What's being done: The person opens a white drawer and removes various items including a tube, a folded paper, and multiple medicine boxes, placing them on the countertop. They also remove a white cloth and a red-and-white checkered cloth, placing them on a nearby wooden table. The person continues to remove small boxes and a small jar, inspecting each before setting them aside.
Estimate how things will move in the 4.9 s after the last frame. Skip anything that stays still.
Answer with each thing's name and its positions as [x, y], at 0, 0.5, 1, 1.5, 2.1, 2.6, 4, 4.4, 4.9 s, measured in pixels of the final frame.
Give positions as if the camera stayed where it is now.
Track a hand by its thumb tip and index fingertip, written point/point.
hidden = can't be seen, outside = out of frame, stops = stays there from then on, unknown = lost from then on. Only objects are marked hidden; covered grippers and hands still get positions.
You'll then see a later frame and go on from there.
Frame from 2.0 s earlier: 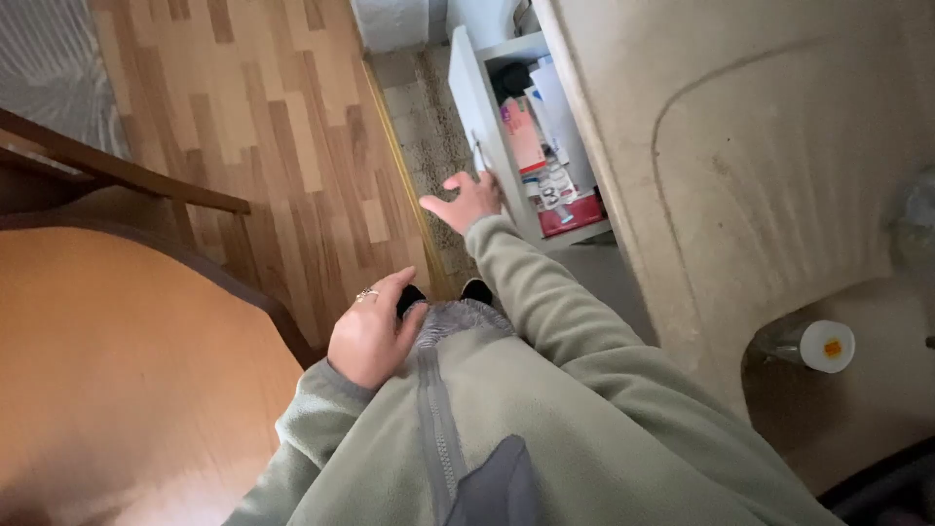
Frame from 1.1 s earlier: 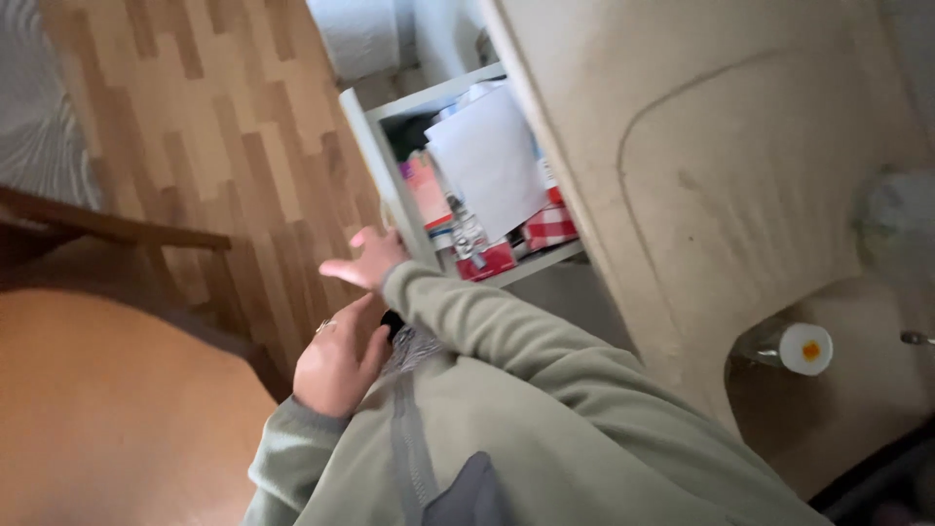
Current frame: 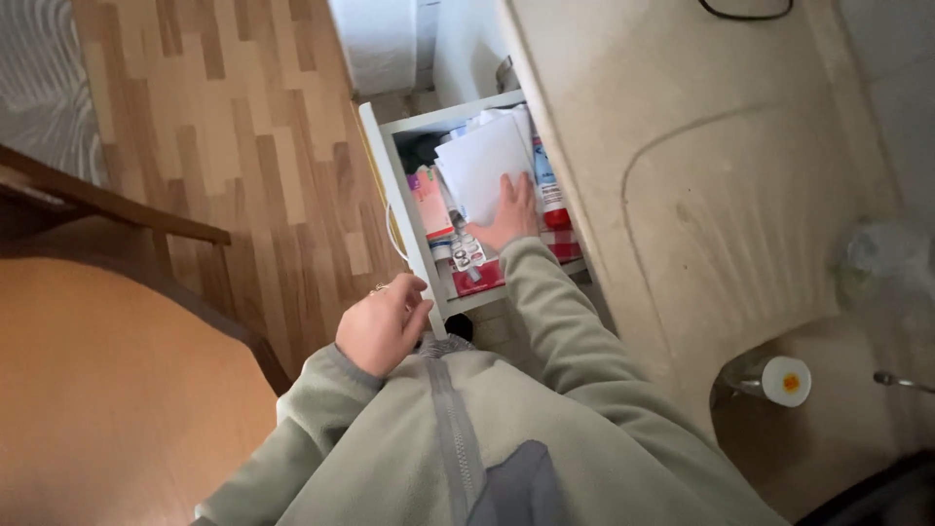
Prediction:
folded white paper calendar: [484, 168] [493, 161] [575, 55] [560, 16] outside stops
white tube with blue foot graphic: hidden [461, 189] [461, 189] [461, 189] [461, 189] [462, 189] [662, 54] outside outside
left hand: [428, 306]/[419, 292] [396, 300]/[389, 284] [424, 244]/[415, 227] [427, 235]/[416, 224] [431, 239]/[421, 231] [419, 249]/[417, 240] [445, 245]/[443, 237] [461, 229]/[454, 224] [481, 221]/[469, 217]
right hand: [466, 231]/[505, 177] [525, 198]/[520, 180] [615, 79]/[627, 62] outside [599, 0]/outside [485, 215]/[486, 212] [617, 77]/[641, 65] [638, 7]/outside [619, 50]/[630, 33]

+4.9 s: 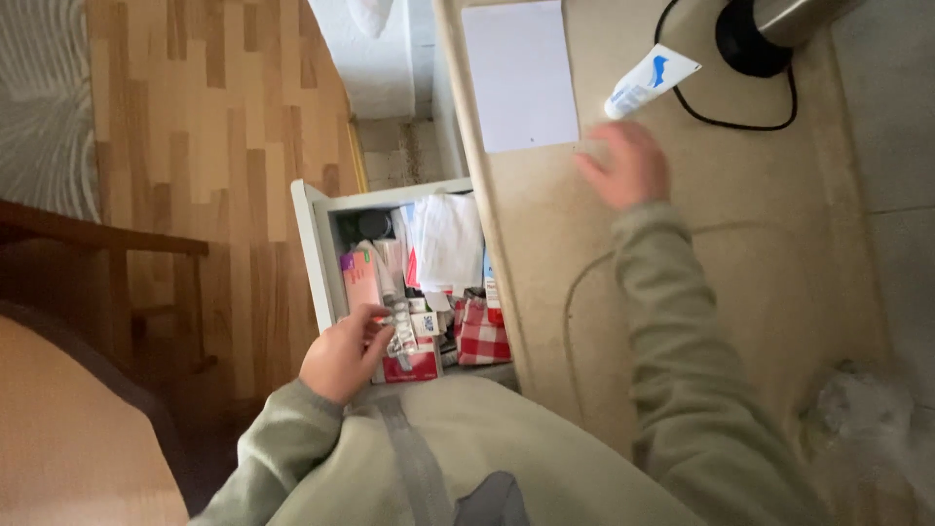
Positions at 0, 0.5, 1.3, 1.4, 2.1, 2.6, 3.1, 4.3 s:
folded white paper calendar: [520, 76] [515, 64] [491, 74] [476, 82] [358, 199] [274, 263] [62, 375] [62, 467]
left hand: [392, 330]/[386, 318] [384, 335]/[380, 317] [419, 274]/[422, 271] [418, 251]/[418, 250] [227, 237]/[310, 211] [147, 362]/[129, 329] [47, 391]/[126, 333] [156, 455]/[139, 417]
right hand: [579, 154]/[592, 137] [528, 121]/[525, 117] [554, 24]/[546, 27] [546, 48]/[542, 50] [515, 167]/[514, 159] [362, 275]/[347, 265] [165, 464]/[138, 447] [150, 501]/[120, 395]

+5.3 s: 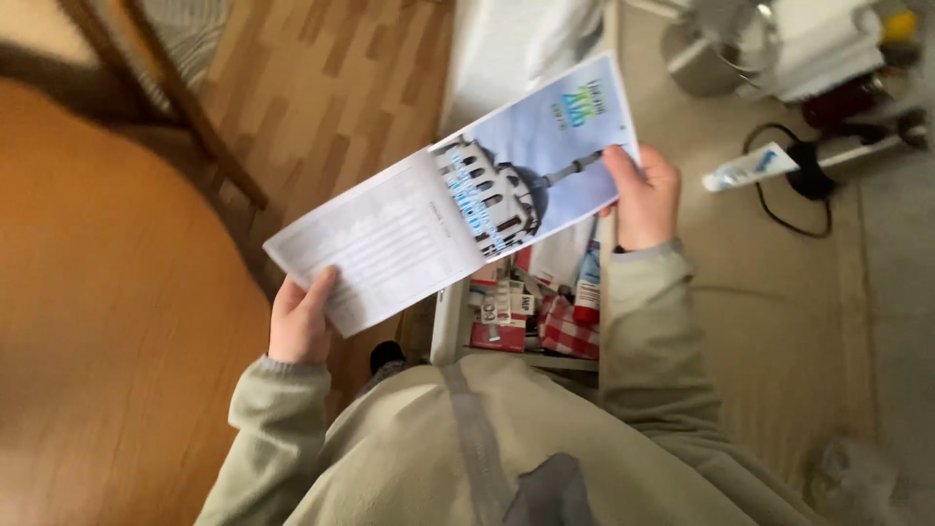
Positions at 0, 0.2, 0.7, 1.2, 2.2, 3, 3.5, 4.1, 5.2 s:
folded white paper calendar: [456, 205] [466, 205] [472, 210] [475, 208] [397, 226] [152, 243] [188, 267] stops
folded white cloth: [561, 256] [561, 256] [561, 256] [561, 256] [561, 256] [561, 256] [566, 228] [478, 238] [166, 442]
left hand: [329, 266]/[328, 253] [337, 264]/[335, 253] [345, 268]/[342, 260] [350, 265]/[346, 257] [384, 251]/[387, 232] [160, 281]/[140, 276] [166, 342]/[156, 342] [469, 261]/[465, 249] [144, 436]/[116, 452]
right hand: [607, 149]/[610, 159] [612, 152]/[613, 165] [614, 158]/[612, 174] [615, 158]/[611, 168] [441, 238]/[432, 225] [501, 297]/[496, 287] [542, 259]/[552, 261] [508, 287]/[517, 283] [532, 275]/[559, 229]

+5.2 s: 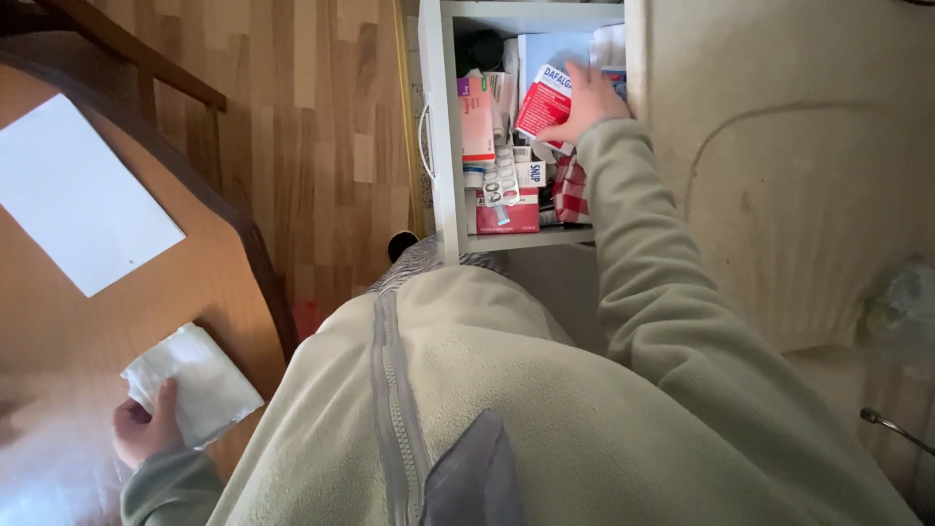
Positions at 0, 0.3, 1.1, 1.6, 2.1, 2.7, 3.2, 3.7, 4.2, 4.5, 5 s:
red and white Dafalgan box: [546, 107] [551, 123] [710, 14] outside outside outside stops
blue and white tube with red cap: [617, 82] [617, 82] [617, 82] [617, 82] [617, 82] [635, 102] [718, 63] outside outside stops
left hand: [169, 383]/[152, 399] [102, 354]/[62, 365] [423, 198]/[423, 190] [498, 189]/[492, 179] [619, 145]/[592, 135] [631, 133]/[605, 127] [669, 136]/[665, 69] [587, 144]/[574, 113] [449, 166]/[440, 150] [448, 181]/[437, 162] [469, 198]/[465, 172]
right hand: [536, 142]/[566, 69] [555, 126]/[570, 94] [732, 20]/[730, 20] outside [687, 21]/outside outside [620, 138]/[635, 111] outside outside [566, 133]/[573, 121] [487, 151]/[499, 150]

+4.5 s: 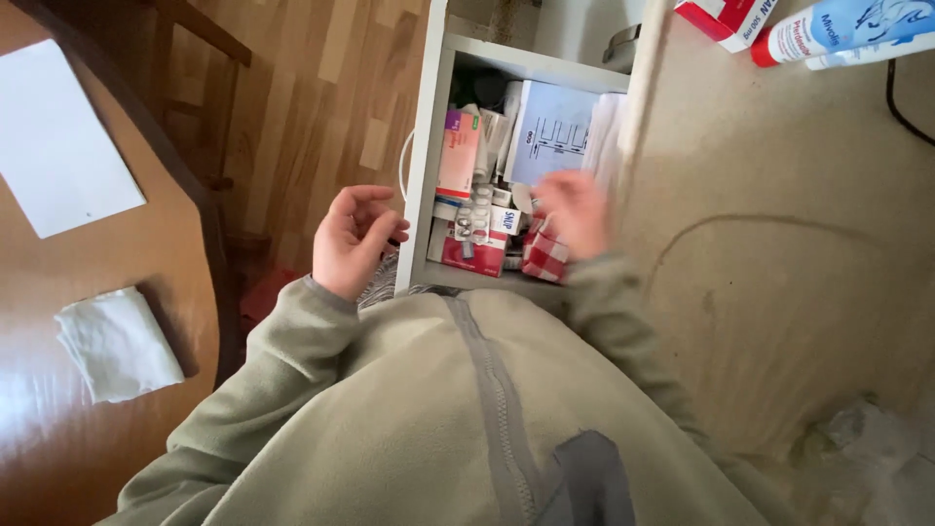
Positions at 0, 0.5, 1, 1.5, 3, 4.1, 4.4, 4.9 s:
pink medicine box: [457, 155] [456, 153] [626, 122] [683, 94] [680, 85] stops
left hand: [392, 217]/[387, 195] [407, 240]/[409, 214] [435, 230]/[438, 204] [436, 233]/[436, 209] [369, 308]/[375, 294] [387, 274]/[395, 263] [392, 269]/[402, 259] [390, 266]/[395, 249]
right hand: [539, 189]/[547, 179] [460, 185]/[476, 185] [632, 164]/[642, 158] [691, 129]/[699, 134] [472, 232]/[486, 210] [496, 229]/[518, 215] [485, 218]/[497, 198] [446, 177]/[468, 164]

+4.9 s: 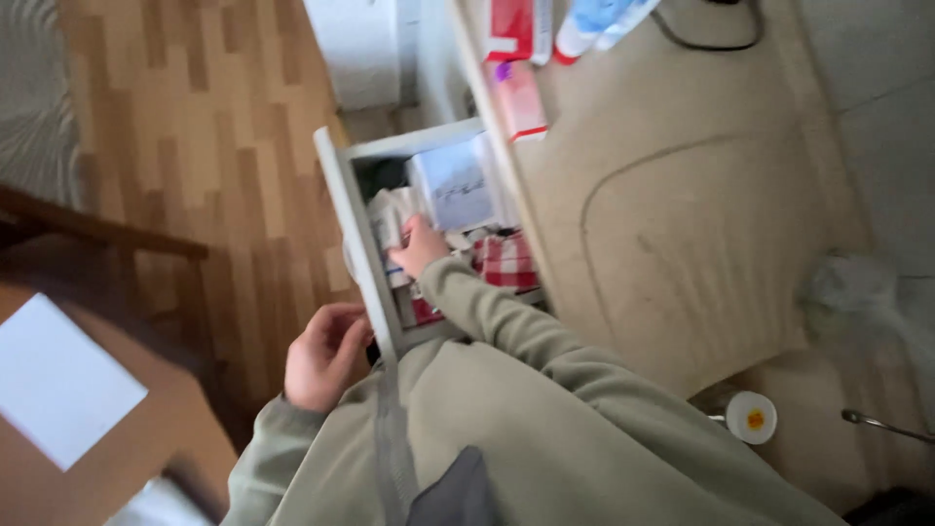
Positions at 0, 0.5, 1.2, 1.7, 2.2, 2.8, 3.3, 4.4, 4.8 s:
white Sportusal gel tube: [390, 234] [602, 91] [605, 50] [624, 35] stops
silver pill blister packs: [417, 268] [417, 268] [417, 268] [417, 268] [402, 271] [417, 256] [525, 163] [497, 83] [484, 44]
left hand: [361, 324]/[360, 310] [397, 287]/[397, 276] [408, 279]/[404, 271] [337, 271]/[341, 263] [286, 312]/[288, 302] [285, 304]/[288, 294] [332, 281]/[335, 271] [333, 288]/[336, 285] [335, 289]/[341, 282]
right hand: [391, 250]/[405, 232] [592, 109]/[610, 98] [612, 49]/[630, 29] [503, 194]/[505, 192] [411, 274]/[420, 249] [434, 267]/[429, 235] [536, 171]/[549, 158] [531, 34]/[529, 38] [491, 132]/[483, 131]

